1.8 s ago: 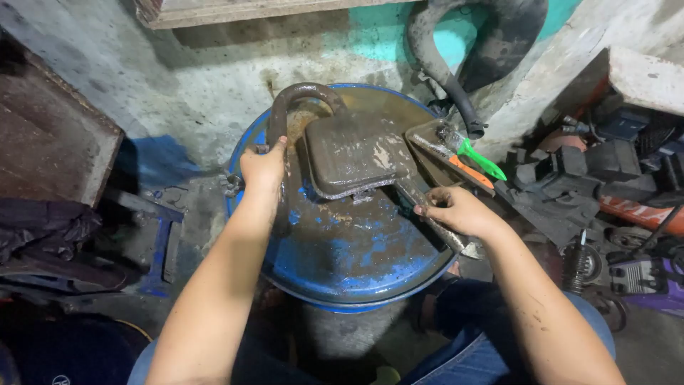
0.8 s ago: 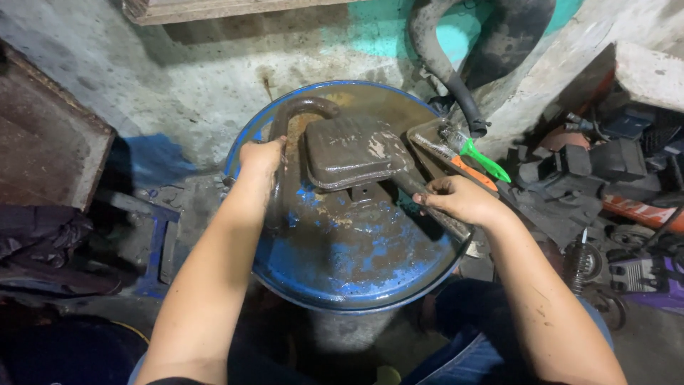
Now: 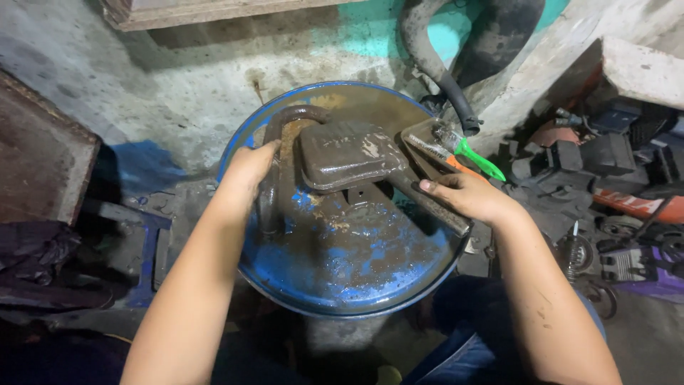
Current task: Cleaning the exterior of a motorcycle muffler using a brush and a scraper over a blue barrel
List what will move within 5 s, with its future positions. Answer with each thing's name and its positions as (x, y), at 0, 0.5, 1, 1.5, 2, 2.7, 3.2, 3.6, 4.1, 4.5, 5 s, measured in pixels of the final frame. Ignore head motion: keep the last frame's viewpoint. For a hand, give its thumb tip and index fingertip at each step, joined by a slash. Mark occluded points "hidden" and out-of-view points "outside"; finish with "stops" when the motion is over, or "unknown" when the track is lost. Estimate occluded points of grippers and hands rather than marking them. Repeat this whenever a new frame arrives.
green-handled paintbrush: (470, 154) (470, 154) (470, 154) (470, 154) (470, 154) (470, 154) (470, 154) (470, 154) (468, 147) (467, 141) (445, 127)
wooden wire brush: (439, 157) (439, 157) (439, 157) (439, 157) (439, 157) (444, 148) (442, 155) (444, 155) (414, 148) stops
left hand: (290, 142)/(265, 156) (268, 198)/(250, 188) (262, 216)/(251, 198) (263, 220)/(252, 205) (269, 218)/(260, 204) (272, 210)/(259, 200) (283, 202)/(265, 195) (287, 183)/(266, 178) (287, 176)/(270, 174) (277, 194)/(259, 183) (281, 199)/(260, 194)
right hand: (423, 187)/(428, 196) (457, 190)/(450, 193) (477, 212)/(463, 211) (482, 255)/(467, 237) (483, 248)/(477, 238) (460, 172)/(463, 159) (450, 173)/(447, 157) (457, 182)/(459, 168) (474, 159)/(484, 145) (482, 149)/(486, 141) (438, 130)/(443, 129)

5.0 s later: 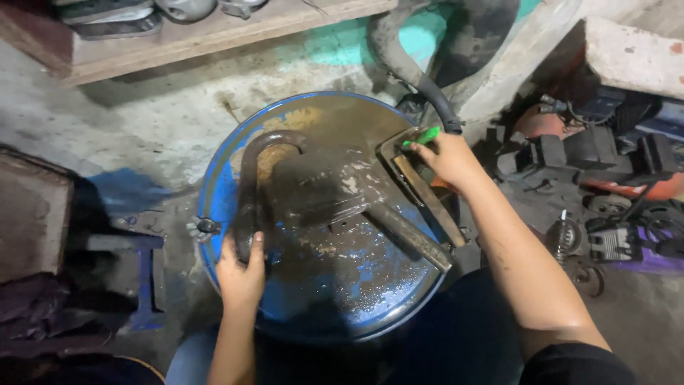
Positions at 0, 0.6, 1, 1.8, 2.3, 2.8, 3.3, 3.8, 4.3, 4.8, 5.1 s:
rusty motorcycle muffler: (326, 184) (317, 186) (310, 191) (310, 193) (307, 197) (304, 191) (311, 187) (321, 184) (325, 183) (320, 182) (314, 185)
green-handled paintbrush: (421, 139) (368, 139) (330, 159) (342, 135) (293, 145) (343, 119) (382, 123) (417, 154) (411, 147) (387, 213) (390, 204)
left hand: (261, 235)/(239, 230) (314, 228)/(296, 202) (316, 220)/(304, 203) (314, 221)/(303, 204) (315, 222)/(305, 205) (314, 224)/(306, 205) (314, 223)/(305, 203) (318, 221)/(303, 207) (317, 222)/(306, 201) (317, 222)/(304, 203) (308, 221)/(304, 203)
right hand: (413, 147)/(418, 144) (355, 146)/(355, 139) (322, 175)/(329, 168) (328, 145)/(337, 140) (286, 157)/(296, 152) (335, 132)/(340, 128) (368, 128)/(370, 125) (401, 158)/(401, 154) (396, 149)/(398, 147) (374, 218)/(368, 212) (381, 210)/(376, 204)

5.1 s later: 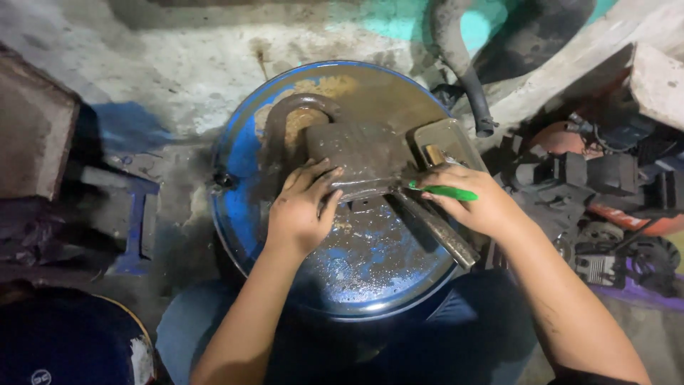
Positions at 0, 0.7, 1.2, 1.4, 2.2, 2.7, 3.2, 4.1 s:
green-handled paintbrush: (436, 189) (488, 157) (488, 127) (493, 130) (491, 139) stops
wooden wire brush: (436, 158) (436, 158) (436, 158) (436, 158) (451, 185) (412, 200) (404, 190) (390, 192)
left hand: (340, 192)/(339, 173) (284, 198)/(278, 170) (282, 211)/(253, 186) (291, 206)/(260, 191) (290, 190)/(265, 178) stops
right hand: (423, 194)/(418, 187) (472, 162)/(465, 159) (478, 122)/(474, 122) (481, 131)/(486, 133) (453, 210)/(464, 188) (437, 215)/(438, 191) (435, 193)/(444, 180) (411, 190)/(417, 177)

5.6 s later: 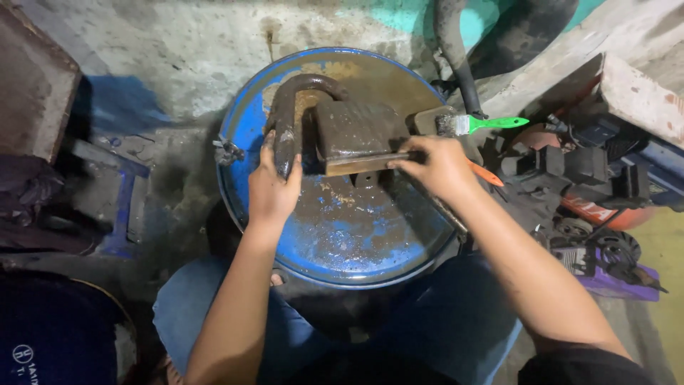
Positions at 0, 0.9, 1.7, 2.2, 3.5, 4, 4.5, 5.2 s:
wooden wire brush: (378, 163) (398, 163) (394, 158) (379, 163) (420, 159) (392, 161) (381, 165) (362, 183)
right hand: (395, 164)/(400, 152) (411, 167)/(420, 156) (410, 162)/(420, 150) (395, 164)/(403, 153) (435, 162)/(446, 151) (408, 164)/(419, 154) (400, 166)/(408, 156) (381, 207)/(394, 198)

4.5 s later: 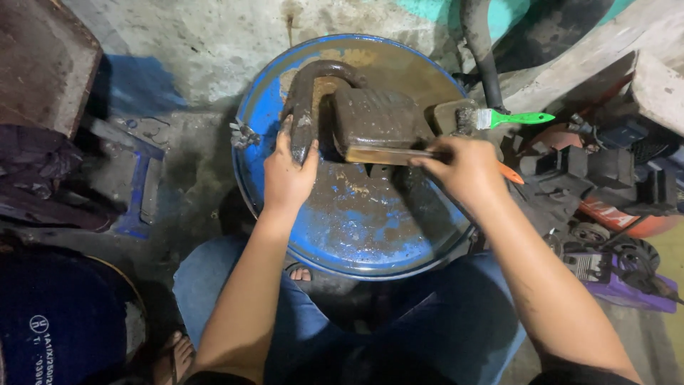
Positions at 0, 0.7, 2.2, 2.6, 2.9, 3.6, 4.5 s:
rusty motorcycle muffler: (377, 120) (378, 123) (372, 121) (376, 120) (370, 122) (364, 123) (362, 121)
wooden wire brush: (398, 156) (378, 173) (347, 161) (338, 142) (323, 152) (315, 128) (339, 139)
left hand: (319, 146)/(294, 120) (316, 147)/(291, 120) (315, 149)/(291, 121) (314, 148)/(290, 121) (289, 146)/(287, 125) (290, 142)/(297, 138) (285, 148)/(290, 131)
right hand: (417, 158)/(426, 148) (396, 198)/(409, 190) (357, 191)/(370, 172) (341, 161)/(354, 147) (320, 161)/(328, 134) (311, 137)/(314, 115) (358, 159)/(343, 144)

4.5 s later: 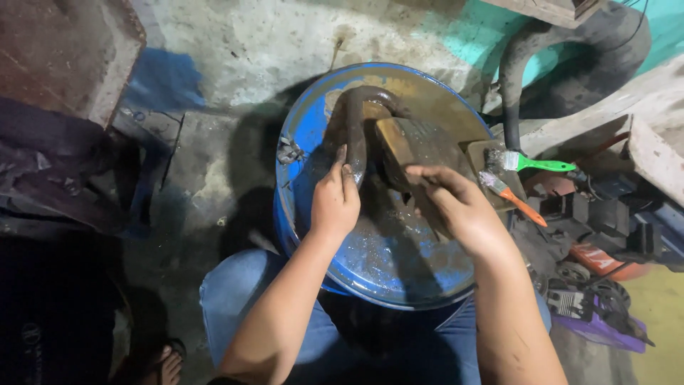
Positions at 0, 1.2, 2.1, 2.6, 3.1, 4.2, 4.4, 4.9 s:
rusty motorcycle muffler: (425, 153) (433, 149) (435, 151) (434, 151) (434, 148) stops
wooden wire brush: (408, 169) (391, 154) (394, 158) (393, 168) (389, 165) (390, 151) (388, 141) (391, 151)
right hand: (429, 192)/(409, 174) (373, 195)/(378, 185) (373, 204)/(377, 195) (377, 218)/(381, 214) (378, 218)/(379, 210) (375, 195)/(379, 187) (373, 183)/(377, 175) (378, 197)/(383, 194)

